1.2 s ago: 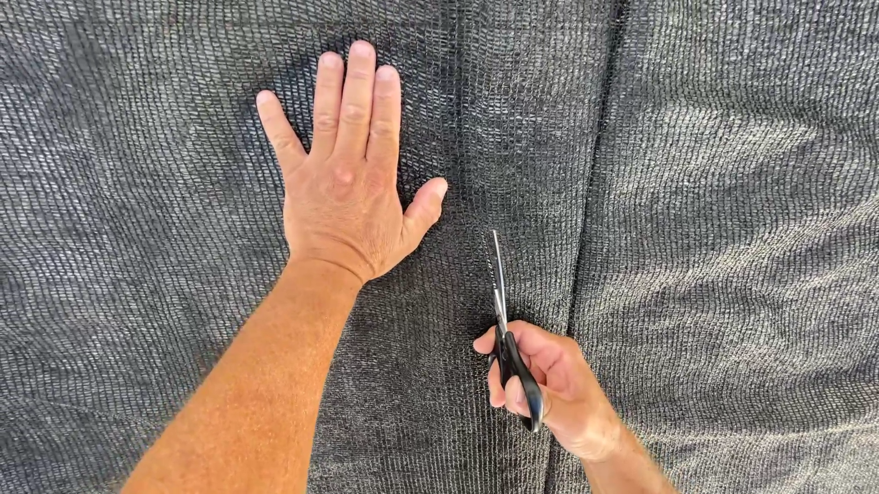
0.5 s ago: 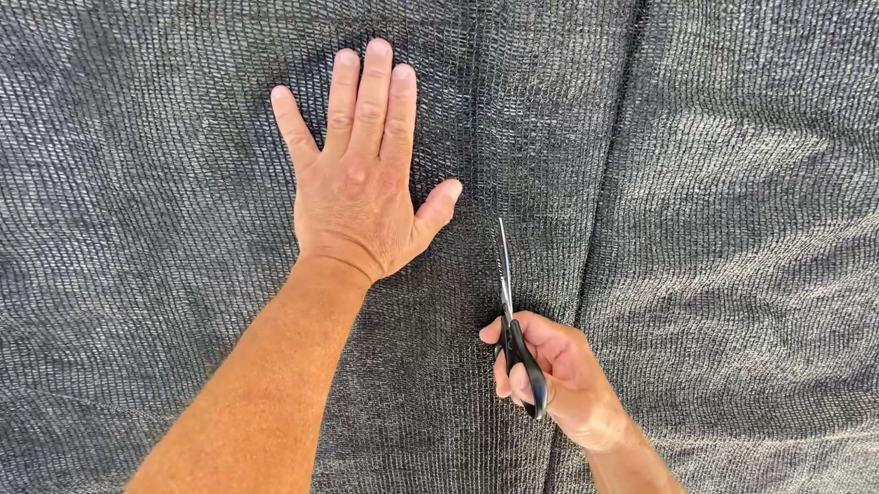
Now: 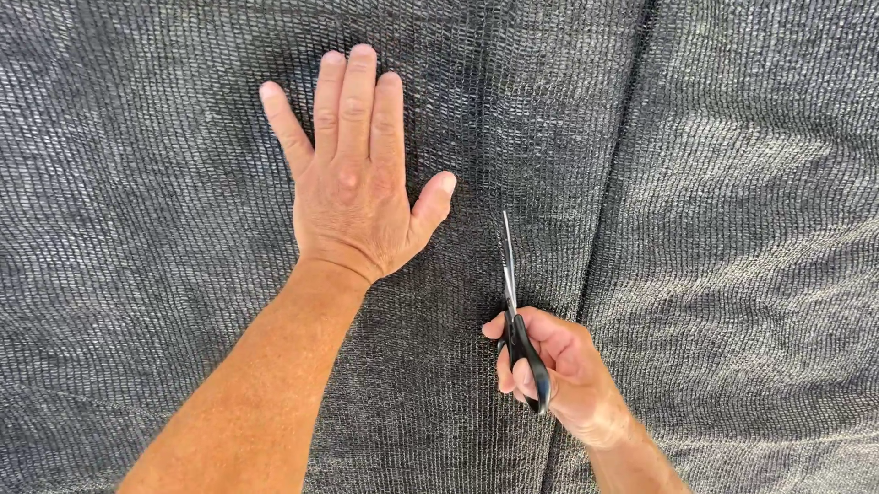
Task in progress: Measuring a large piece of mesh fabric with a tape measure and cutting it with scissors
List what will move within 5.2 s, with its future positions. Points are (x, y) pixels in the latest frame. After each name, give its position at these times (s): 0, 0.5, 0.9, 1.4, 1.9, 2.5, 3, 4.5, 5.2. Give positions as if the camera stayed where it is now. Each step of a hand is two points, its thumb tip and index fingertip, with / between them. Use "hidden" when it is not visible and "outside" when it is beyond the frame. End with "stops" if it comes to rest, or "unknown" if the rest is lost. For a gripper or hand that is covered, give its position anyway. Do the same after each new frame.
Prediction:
black-handled scissors: (514, 314) (513, 302) (509, 291) (507, 277) (507, 265) (505, 248) (505, 232) (507, 188) (509, 162)
left hand: (458, 172)/(389, 79) (457, 179)/(398, 64) (462, 179)/(397, 61) (465, 180)/(400, 60) (467, 186)/(402, 64) (468, 185)/(404, 63) (467, 188)/(406, 62) stops
right hand: (516, 370)/(484, 336) (515, 361)/(484, 324) (509, 346)/(480, 314) (509, 332)/(475, 301) (506, 322)/(475, 291) (503, 305)/(473, 274) (501, 284)/(472, 261) (503, 246)/(473, 222) (500, 220)/(477, 199)

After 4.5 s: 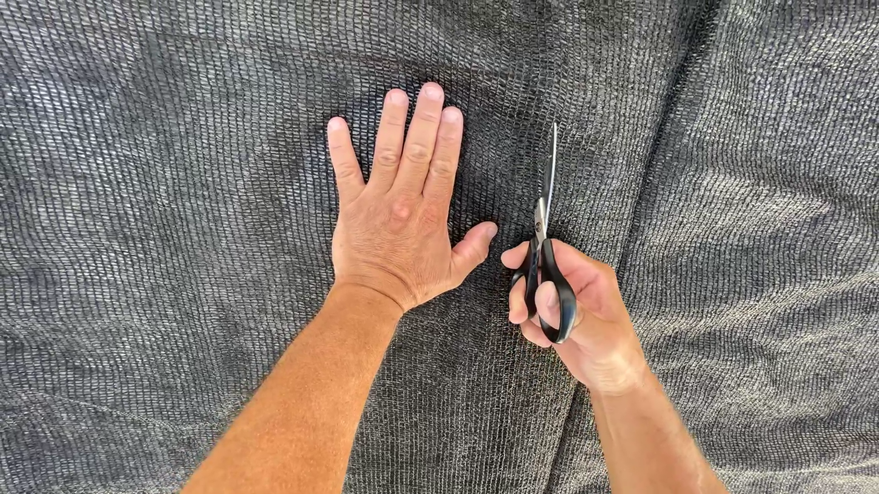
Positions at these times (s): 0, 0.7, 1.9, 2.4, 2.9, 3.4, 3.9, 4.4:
black-handled scissors: (543, 236) (546, 212) (556, 171) (557, 154) (561, 136) (566, 114) (571, 87) (573, 68)
right hand: (539, 293)/(504, 261) (538, 269)/(510, 241) (539, 232)/(516, 206) (541, 215)/(516, 193) (546, 192)/(518, 180) (550, 171)/(522, 159) (566, 144)/(526, 138) (568, 121)/(526, 123)

